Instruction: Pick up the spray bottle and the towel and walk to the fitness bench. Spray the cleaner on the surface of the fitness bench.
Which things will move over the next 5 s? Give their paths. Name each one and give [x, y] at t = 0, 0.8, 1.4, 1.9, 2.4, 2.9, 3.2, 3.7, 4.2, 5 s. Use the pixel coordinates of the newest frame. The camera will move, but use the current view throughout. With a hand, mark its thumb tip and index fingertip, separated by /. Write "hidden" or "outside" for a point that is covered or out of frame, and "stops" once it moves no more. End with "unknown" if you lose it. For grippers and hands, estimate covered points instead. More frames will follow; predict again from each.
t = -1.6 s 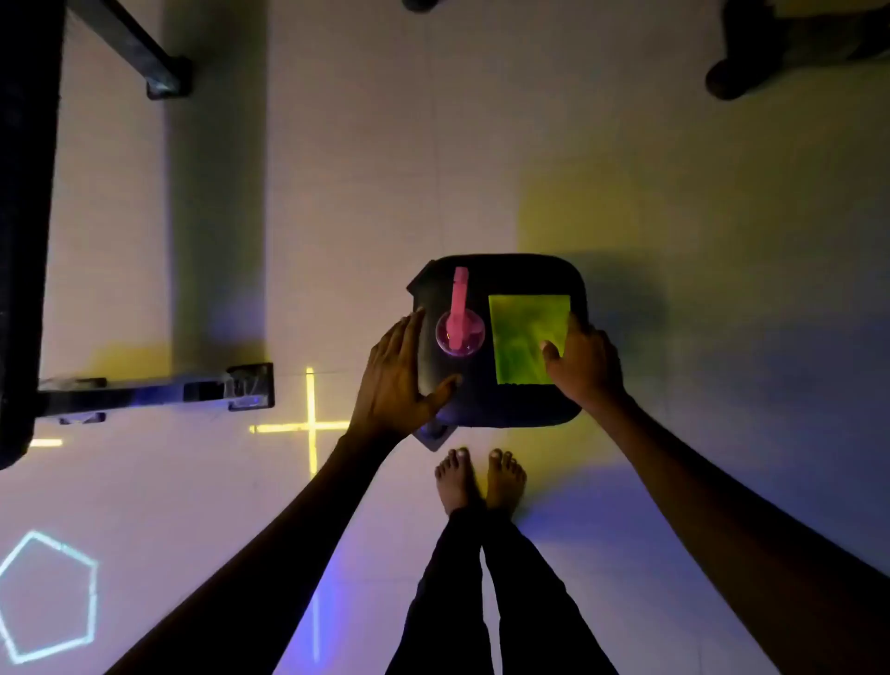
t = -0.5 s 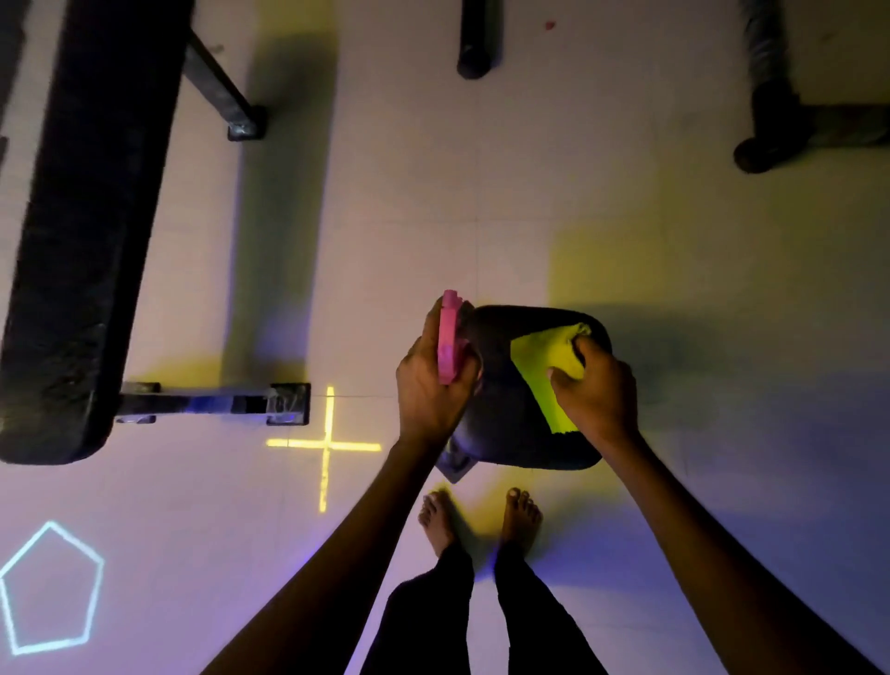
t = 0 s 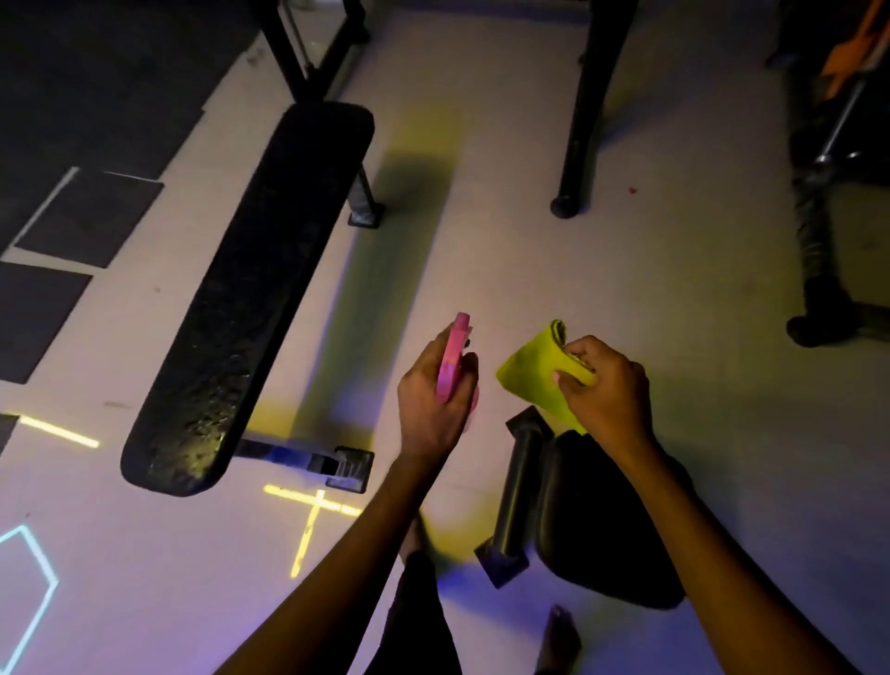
pink spray bottle: [456, 379] [258, 167] [218, 180] [207, 235] [221, 262] [266, 370] [287, 413] [295, 386] [301, 346] [245, 192]
yellow-green towel: [542, 373] [345, 146] [270, 152] [237, 202] [259, 229] stops
left hand: [467, 356]/[460, 321] [244, 116]/[235, 90] [194, 142]/[186, 136] [174, 198]/[164, 203] [176, 231]/[162, 230] [198, 354]/[189, 362] [214, 406]/[232, 407] [228, 368]/[242, 370] [239, 310]/[250, 316] [200, 134]/[203, 140]
right hand: [560, 376]/[565, 363] [336, 129]/[336, 111] [267, 133]/[260, 130] [245, 197]/[233, 204] [269, 241]/[252, 235] [230, 333]/[196, 331] [234, 379]/[194, 377] [243, 340]/[208, 332] [260, 295]/[231, 284] [311, 198]/[296, 178]

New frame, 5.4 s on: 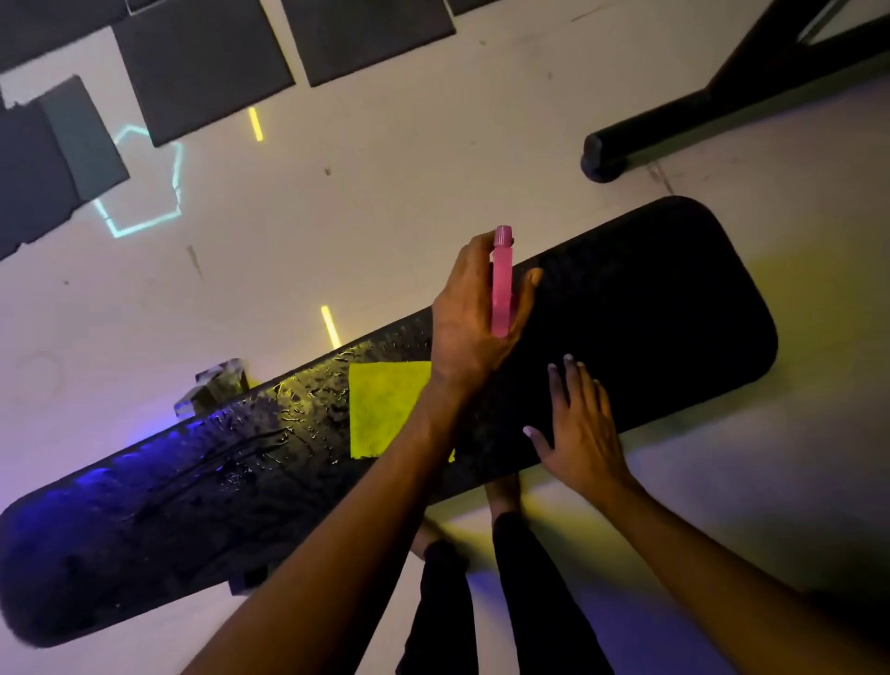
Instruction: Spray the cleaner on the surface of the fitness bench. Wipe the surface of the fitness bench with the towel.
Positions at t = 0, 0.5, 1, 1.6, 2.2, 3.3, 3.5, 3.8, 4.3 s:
pink spray bottle: [501, 299] [528, 317] stops
yellow-green towel: [392, 408] [392, 408] [388, 412] [201, 515] outside [39, 553] [32, 548] [23, 578] [25, 585]
left hand: [532, 267]/[503, 240] [482, 359]/[436, 282] [306, 437]/[304, 422] [185, 509]/[197, 514] outside [80, 551]/[31, 559] [59, 517]/[20, 503] [57, 580]/[8, 591] [61, 586]/[12, 596]
right hand: [527, 428]/[559, 366] [517, 437]/[529, 394] [418, 390]/[419, 366] [226, 527]/[200, 506] [29, 520]/[19, 522] [122, 564]/[101, 480] [120, 567]/[101, 481] [123, 578]/[87, 487] [121, 583]/[85, 488]

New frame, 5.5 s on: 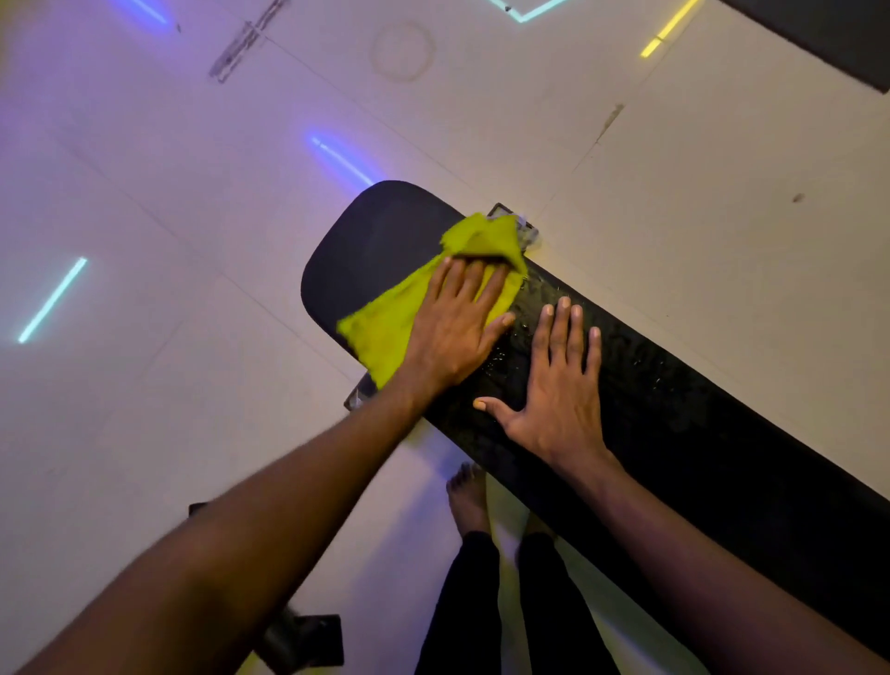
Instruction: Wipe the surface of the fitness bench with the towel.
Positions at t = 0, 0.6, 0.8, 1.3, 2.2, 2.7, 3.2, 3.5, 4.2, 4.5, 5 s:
yellow-green towel: [434, 295] [454, 300] [433, 308] [454, 305] [500, 324] [535, 343] [537, 346] [515, 358] [568, 373] [600, 421] [603, 435]
left hand: [508, 310]/[496, 265] [509, 315]/[504, 268] [469, 340]/[446, 289] [486, 333]/[468, 280] [540, 339]/[529, 284] [579, 363]/[584, 309] [581, 375]/[581, 318] [556, 380]/[552, 326] [620, 384]/[630, 330] [654, 459]/[644, 394] [631, 490]/[622, 424]
right hand: [475, 391]/[552, 310] [508, 408]/[575, 332] [522, 417]/[593, 345] [531, 425]/[600, 352] [559, 457]/[634, 389] [593, 475]/[666, 417] [594, 474]/[668, 421] [593, 476]/[668, 421] [636, 509]/[713, 461] [651, 526]/[730, 479] [653, 535]/[730, 486]

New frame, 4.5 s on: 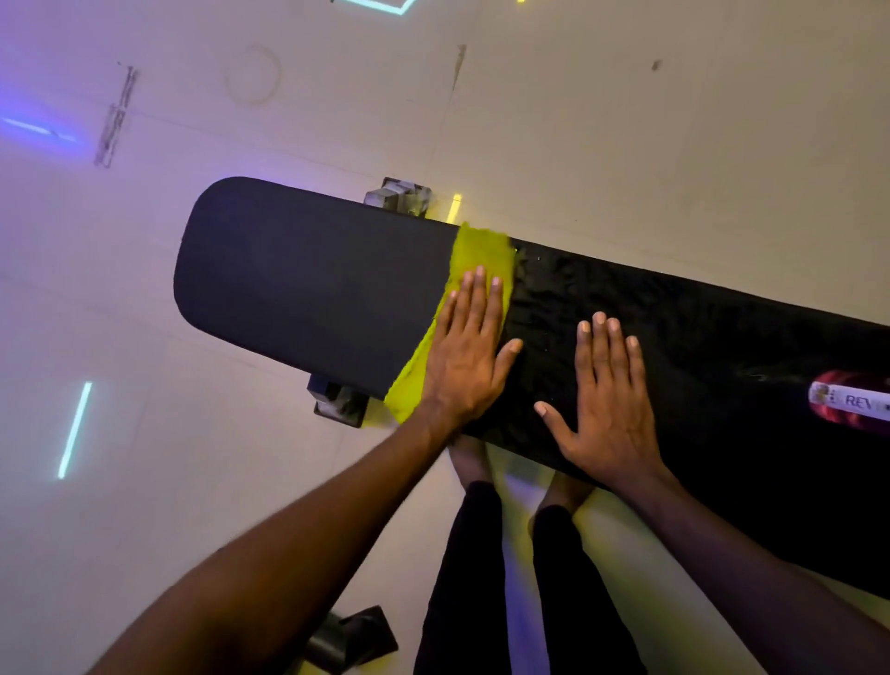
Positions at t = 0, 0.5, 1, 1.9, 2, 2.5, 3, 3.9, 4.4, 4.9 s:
yellow-green towel: [458, 317] [461, 328] [495, 338] [523, 343] [558, 366] [538, 353] [507, 341] [595, 330] [611, 344] [627, 336]
left hand: [513, 332]/[489, 279] [504, 367]/[480, 314] [543, 383]/[522, 327] [570, 363]/[546, 308] [620, 394]/[599, 335] [584, 384]/[557, 327] [546, 361]/[522, 305] [659, 350]/[665, 295] [667, 368]/[669, 312] [686, 353]/[679, 297]
right hand: [541, 395]/[591, 326] [546, 402]/[593, 332] [571, 417]/[624, 347] [618, 435]/[686, 372] [621, 439]/[688, 375] [619, 438]/[687, 375] [603, 432]/[665, 368] [648, 465]/[723, 408] [676, 484]/[750, 422] [693, 486]/[769, 424]

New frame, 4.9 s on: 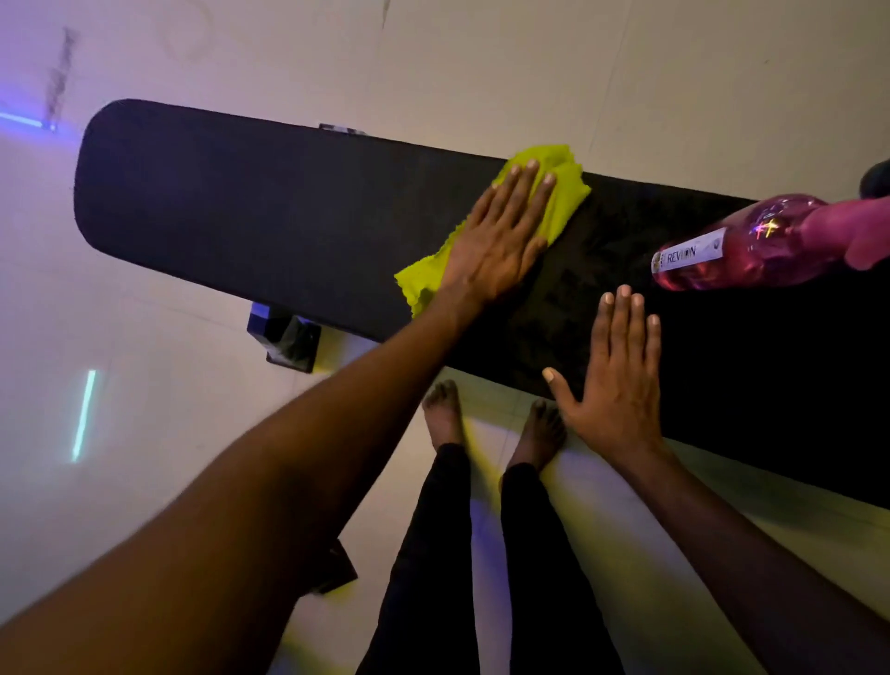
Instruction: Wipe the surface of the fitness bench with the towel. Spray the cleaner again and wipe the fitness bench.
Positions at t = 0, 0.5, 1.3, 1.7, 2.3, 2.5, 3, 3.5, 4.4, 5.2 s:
pink spray bottle: [768, 242] [768, 242] [768, 242] [804, 237] [693, 385] [684, 402] [585, 373] [530, 371] [331, 183] [321, 218]
yellow-green towel: [494, 230] [477, 250] [485, 255] [485, 255] [485, 255] [485, 255] [485, 255] [485, 255] [480, 268] [442, 303]
left hand: [536, 234]/[531, 183] [529, 251]/[520, 196] [870, 293]/outside outside outside/[861, 371] outside/[840, 401] [757, 348]/[710, 353] [660, 360]/[605, 359] [298, 125]/[285, 82] [384, 341]/[367, 340]
right hand: [552, 365]/[616, 298] [553, 365]/[615, 298] [739, 401]/[792, 384] [760, 406]/[851, 373] [851, 442]/outside [855, 458]/outside [737, 429]/[847, 415] [653, 407]/[757, 388] [505, 357]/[497, 291] [471, 284]/[485, 281]

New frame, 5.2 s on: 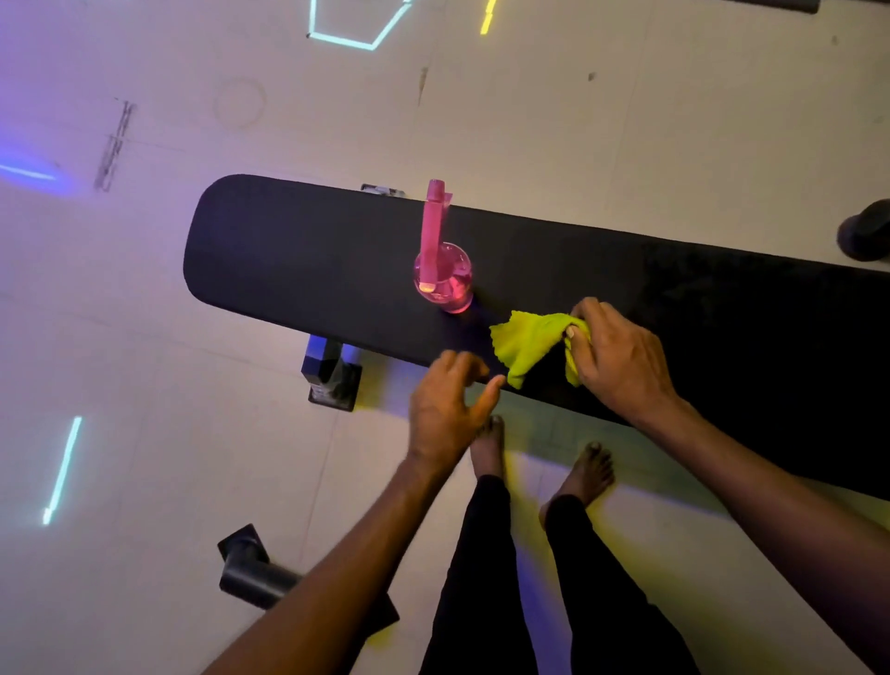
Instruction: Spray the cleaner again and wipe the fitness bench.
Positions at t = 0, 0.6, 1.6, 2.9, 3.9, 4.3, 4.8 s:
yellow-green towel: [540, 344] [726, 392] outside outside outside outside [863, 357]
left hand: [500, 377]/[483, 376] [680, 362]/[694, 324] outside [868, 331]/outside [771, 327]/[776, 271] [749, 330]/[763, 274] [726, 337]/[750, 283]
right hand: [574, 328]/[581, 325] [733, 407]/[733, 380] outside outside outside [881, 323]/outside [832, 339]/[859, 290]

